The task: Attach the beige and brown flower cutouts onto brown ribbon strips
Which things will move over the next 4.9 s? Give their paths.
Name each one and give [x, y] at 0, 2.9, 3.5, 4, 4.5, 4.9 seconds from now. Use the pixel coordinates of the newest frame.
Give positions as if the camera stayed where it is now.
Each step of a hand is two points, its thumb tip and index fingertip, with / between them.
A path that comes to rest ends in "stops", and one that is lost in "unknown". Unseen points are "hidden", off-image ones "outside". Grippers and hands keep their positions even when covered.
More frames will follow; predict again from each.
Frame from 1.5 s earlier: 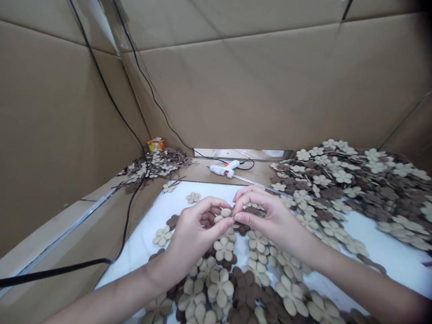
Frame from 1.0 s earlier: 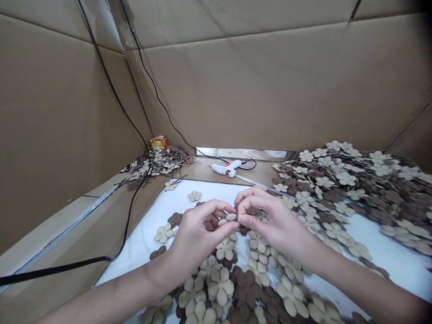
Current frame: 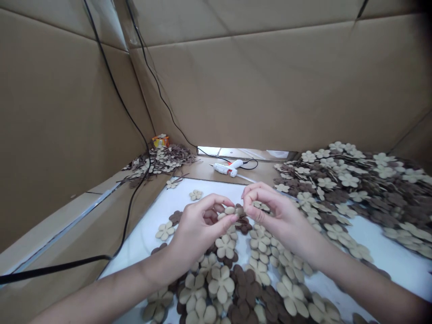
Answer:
beige flower cutout with brown ribbon strips: [230, 212] [226, 204] [231, 204] [226, 206] [225, 206] [230, 207]
left hand: [236, 217]/[231, 209] [230, 208]/[228, 188] [237, 211]/[234, 204] [235, 208]/[223, 217] [232, 203]/[220, 216] [236, 210]/[226, 221]

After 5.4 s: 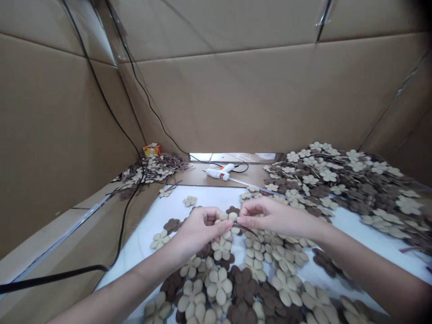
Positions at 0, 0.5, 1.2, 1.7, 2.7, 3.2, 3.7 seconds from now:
left hand: [237, 223]/[225, 231] [235, 220]/[228, 229] [237, 224]/[230, 231] [234, 224]/[228, 222] stops
right hand: [239, 223]/[244, 228] [246, 211]/[251, 220] [250, 204]/[252, 214] [248, 205]/[249, 204] [250, 192]/[253, 202] [248, 193]/[250, 205] [253, 195]/[258, 201]

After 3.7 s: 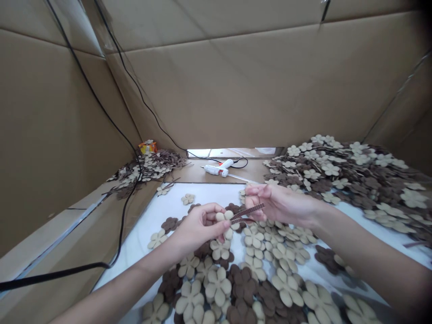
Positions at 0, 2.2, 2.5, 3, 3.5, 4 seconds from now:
beige flower cutout with brown ribbon strips: [226, 220] [226, 217] [230, 232] [216, 204] [217, 203] [215, 198]
left hand: [233, 222]/[228, 220] [232, 223]/[229, 206] [235, 239]/[235, 209] [223, 210]/[222, 196] [220, 208]/[219, 199] [218, 201]/[218, 196]
right hand: [253, 194]/[258, 199] [331, 244]/[301, 222] [253, 248]/[231, 208] [239, 217]/[222, 191] [236, 224]/[243, 221] [238, 219]/[245, 222]

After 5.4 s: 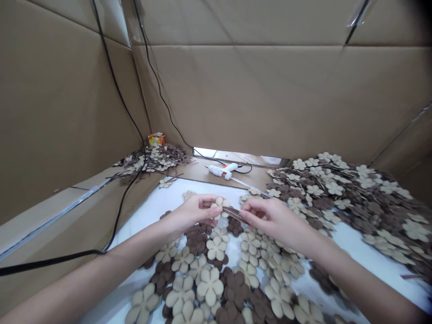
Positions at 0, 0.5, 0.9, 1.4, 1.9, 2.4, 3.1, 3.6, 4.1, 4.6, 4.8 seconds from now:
left hand: [224, 208]/[229, 206] [224, 211]/[224, 200] [226, 214]/[224, 215] [222, 206]/[219, 198] [225, 207]/[218, 199] [227, 213]/[226, 202] [228, 221]/[226, 206] [227, 217]/[224, 201] [224, 210]/[217, 198] [223, 207]/[219, 198] [224, 208]/[221, 201]
right hand: [243, 213]/[246, 223] [241, 215]/[243, 224] [244, 213]/[247, 223] [241, 216]/[243, 225] [245, 210]/[248, 220] [247, 207]/[250, 217] [248, 206]/[250, 217] [240, 215]/[237, 191] [242, 217]/[233, 196] [242, 226]/[229, 200] [245, 224]/[232, 199]

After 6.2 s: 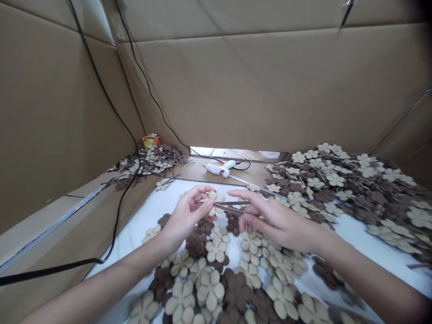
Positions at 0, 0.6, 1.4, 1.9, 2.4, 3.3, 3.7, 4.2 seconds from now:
beige flower cutout with brown ribbon strips: [215, 202] [214, 204] [216, 209] [220, 209] [221, 208] [220, 212] [226, 245] hidden
left hand: [216, 200]/[215, 193] [218, 202]/[212, 192] [224, 207]/[218, 200] [223, 207]/[217, 200] [221, 206]/[217, 200] [221, 211]/[217, 205] [229, 247]/[232, 237] unknown
right hand: [249, 219]/[229, 195] [243, 212]/[231, 192] [244, 211]/[247, 221] [248, 206]/[246, 204] [247, 198]/[248, 198] [248, 196]/[246, 197] [249, 203]/[253, 205] [250, 198]/[253, 198]

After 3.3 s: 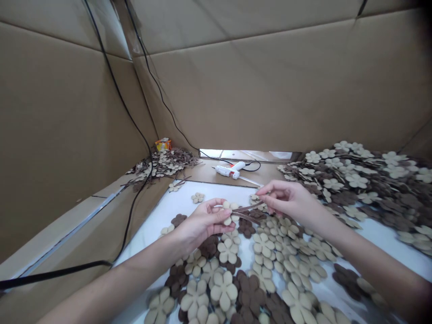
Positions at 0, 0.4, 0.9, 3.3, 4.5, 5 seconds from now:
beige flower cutout with brown ribbon strips: [231, 213] [238, 246] hidden hidden hidden hidden
white hot glue gun: [230, 170] [230, 170] [230, 170] [230, 170] [234, 190] [235, 199]
left hand: [233, 212]/[228, 206] [241, 248]/[245, 239] unknown
right hand: [260, 197]/[258, 198] [260, 205]/[265, 206] [262, 200]/[265, 200] unknown

